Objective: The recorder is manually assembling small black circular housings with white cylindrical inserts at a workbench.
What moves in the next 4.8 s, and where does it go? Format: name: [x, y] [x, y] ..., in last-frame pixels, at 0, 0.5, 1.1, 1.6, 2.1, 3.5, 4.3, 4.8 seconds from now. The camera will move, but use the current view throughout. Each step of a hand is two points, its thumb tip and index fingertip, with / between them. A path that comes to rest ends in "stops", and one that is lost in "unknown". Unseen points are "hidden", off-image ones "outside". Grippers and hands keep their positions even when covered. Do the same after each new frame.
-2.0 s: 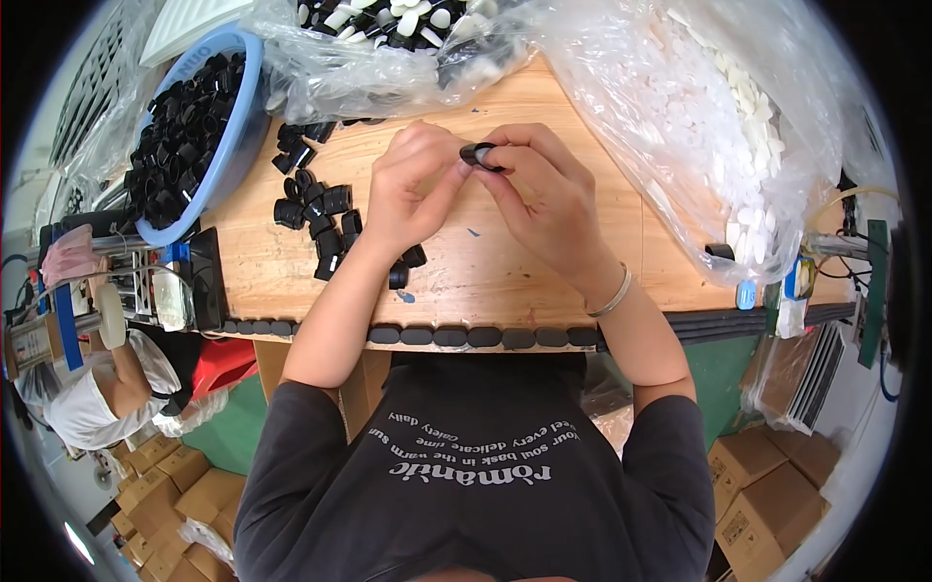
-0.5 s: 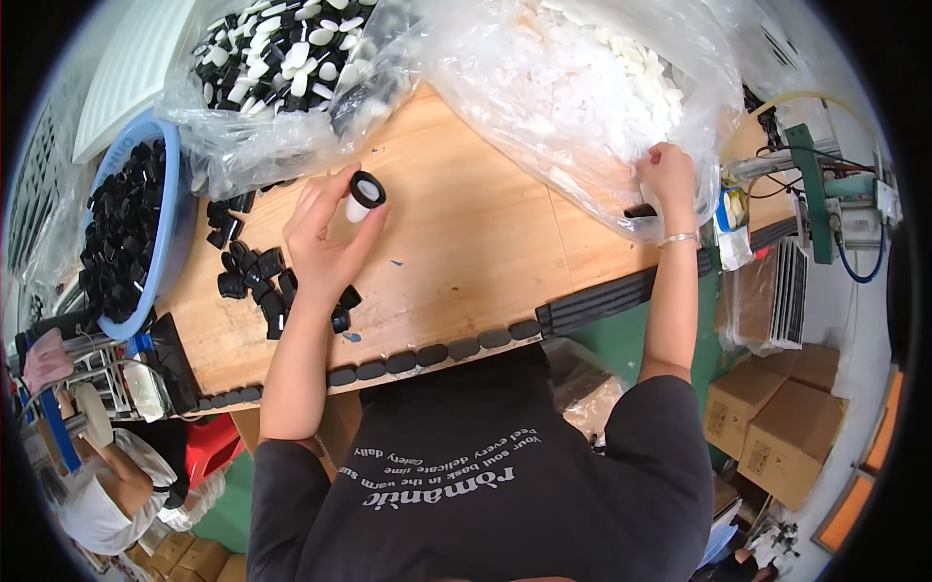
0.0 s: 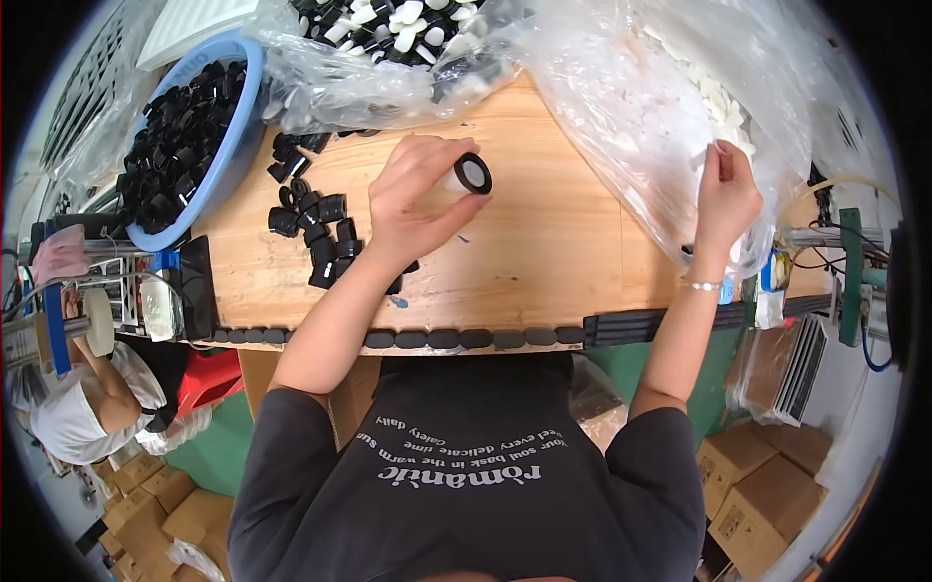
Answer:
black housing with white insert: [470, 173] [481, 177] [480, 182] [475, 181] [476, 188] [461, 151] [478, 177] [479, 150]
small translucent oval disc: hidden hidden [486, 180] [475, 181] hidden [461, 151] hidden hidden
left hand: [475, 188]/[472, 145] [479, 194]/[472, 146] [484, 198]/[472, 154] [476, 199]/[465, 148] [482, 204]/[474, 156] [468, 175]/[456, 125] [475, 190]/[473, 146] [473, 172]/[473, 127]
right hand: [711, 148]/[714, 143] [707, 134]/[710, 133] [502, 189]/[513, 183] [494, 190]/[500, 164] [473, 190]/[466, 174] [639, 89]/[639, 85] [474, 174]/[461, 176] [484, 154]/[477, 149]

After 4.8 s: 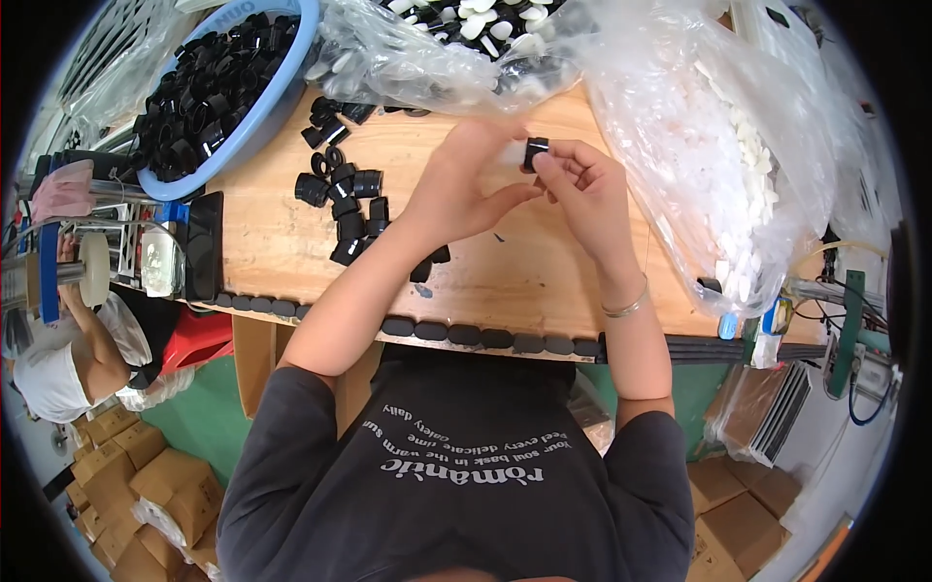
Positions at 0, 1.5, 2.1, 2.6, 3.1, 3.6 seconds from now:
black oval housing: [440, 255] [507, 190] [527, 174] [520, 169] [538, 156] [537, 163]
white plastic insert: hidden hidden [582, 152] [538, 174] [559, 163] [559, 171]
left hand: [523, 175]/[535, 132] [492, 209]/[501, 181] [511, 192]/[525, 161] [521, 189]/[525, 157] [514, 170]/[519, 151] [510, 168]/[514, 164]
right hand: [538, 160]/[530, 154] [746, 200]/[747, 186] [597, 154]/[596, 143] [535, 183]/[535, 170] [550, 165]/[530, 148] [535, 173]/[525, 157]

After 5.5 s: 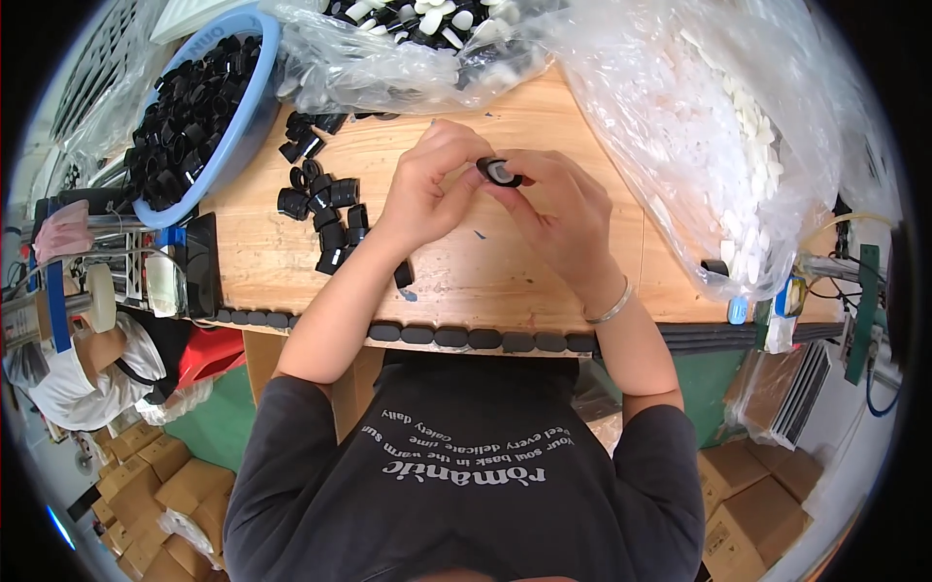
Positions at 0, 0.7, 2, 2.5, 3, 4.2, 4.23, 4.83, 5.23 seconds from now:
black oval housing: [498, 172] [499, 169] [476, 147] [506, 171] [511, 182] [508, 176] [510, 173] stops
white plastic insert: [498, 172] [499, 169] [474, 147] [508, 171] hidden [489, 164] stops
left hand: [476, 172]/[488, 158] [485, 174]/[498, 162] [480, 174]/[474, 124] [505, 191]/[509, 145] [502, 200]/[519, 155] [507, 194]/[515, 146] [503, 188]/[510, 142] [476, 156]/[489, 157] [478, 154]/[488, 154]
right hand: [491, 187]/[510, 167] [492, 182]/[513, 159] [710, 231]/[715, 224] [644, 202]/[645, 197] [537, 210]/[553, 209] [510, 180]/[500, 167] stops

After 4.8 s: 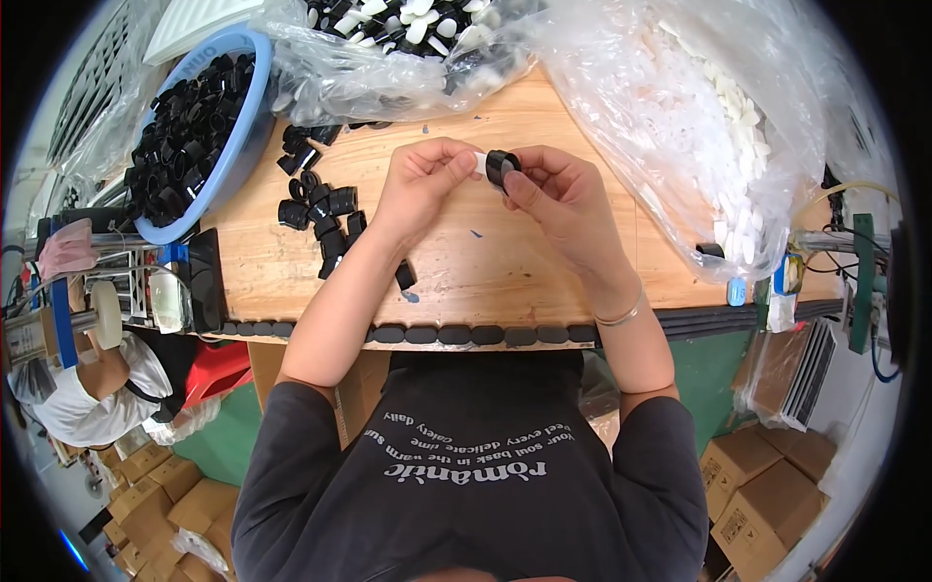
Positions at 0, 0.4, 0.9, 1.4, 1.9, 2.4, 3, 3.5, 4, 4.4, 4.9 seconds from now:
left hand: [467, 157]/[480, 157] [469, 155]/[478, 155] [490, 182]/[495, 135] [470, 163]/[478, 154] [466, 162]/[473, 158] [486, 185]/[499, 137] [485, 171]/[487, 158] [487, 173]/[490, 177] [487, 173]/[489, 178] [480, 171]/[486, 163] [480, 169]/[488, 163]
right hand: [502, 179]/[494, 163] [503, 177]/[495, 160] [506, 165]/[498, 156] [498, 173]/[490, 161] [495, 183]/[486, 166] [506, 168]/[498, 159] [514, 164]/[502, 149] [503, 178]/[495, 157] [496, 181]/[493, 159] stops

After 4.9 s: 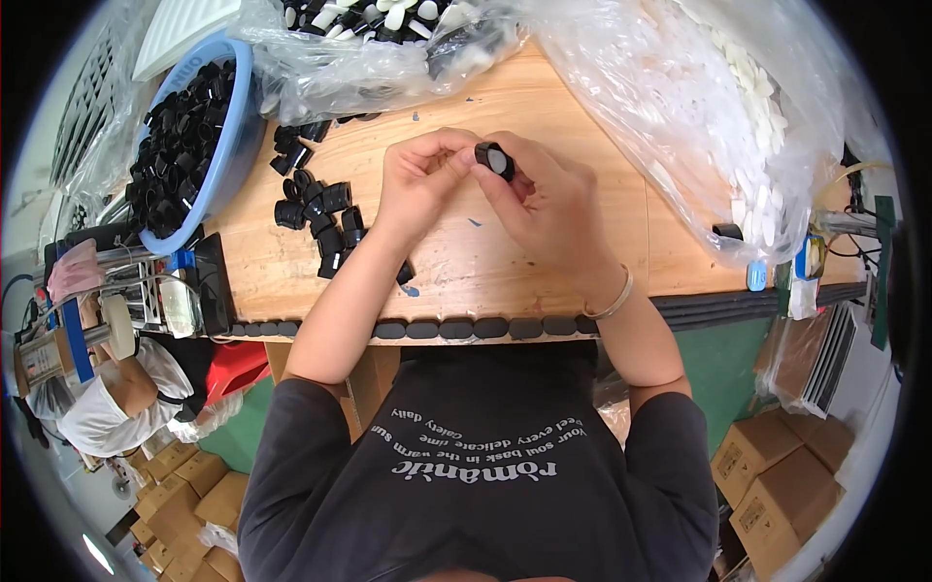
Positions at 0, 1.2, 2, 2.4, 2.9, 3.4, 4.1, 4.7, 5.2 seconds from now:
white plastic insert: hidden [471, 145] hidden hidden hidden hidden [458, 168] [459, 166] hidden
left hand: [472, 154]/[481, 148] [461, 145]/[472, 143] [465, 146]/[477, 147] [467, 159]/[474, 137] [457, 158]/[464, 144] [450, 157]/[460, 141] [476, 185]/[486, 166] [475, 179]/[481, 163] [466, 166]/[478, 154]

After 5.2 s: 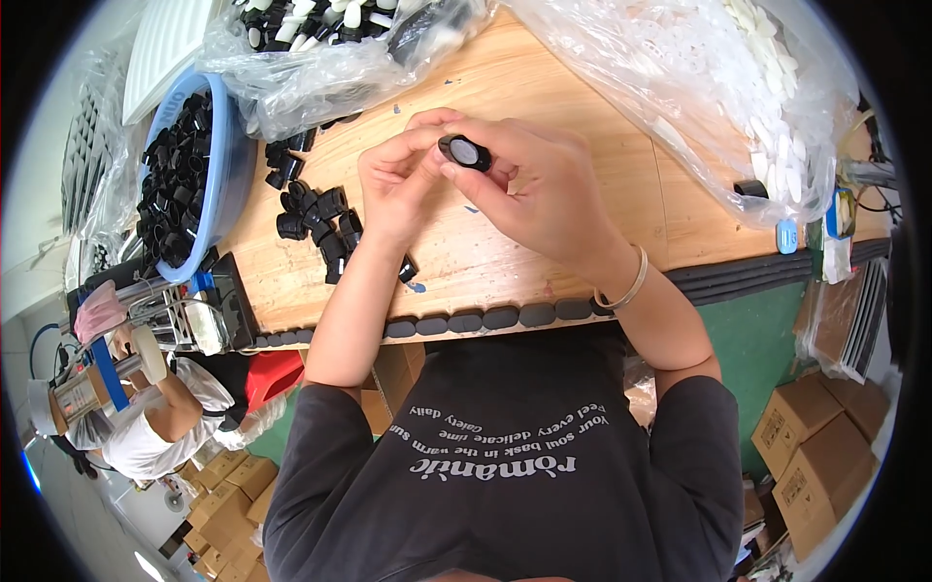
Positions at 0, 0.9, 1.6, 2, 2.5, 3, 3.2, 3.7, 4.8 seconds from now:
black oval housing: [465, 151] [471, 145] [465, 147] [463, 145] [464, 146] [464, 148] [466, 148] [470, 140] [447, 124]
left hand: [445, 154]/[458, 140] [457, 157]/[455, 119] [476, 165]/[454, 117] [472, 165]/[452, 114] [472, 164]/[453, 113] [476, 167]/[456, 117] [478, 168]/[459, 119] [478, 162]/[460, 117] [459, 145]/[431, 102]
right hand: [451, 167]/[444, 134] [457, 160]/[471, 145] [468, 153]/[454, 138] [468, 152]/[453, 133] [471, 154]/[457, 132] [462, 147]/[453, 135] [466, 150]/[454, 132] [468, 142]/[461, 134] [615, 28]/[630, 28]

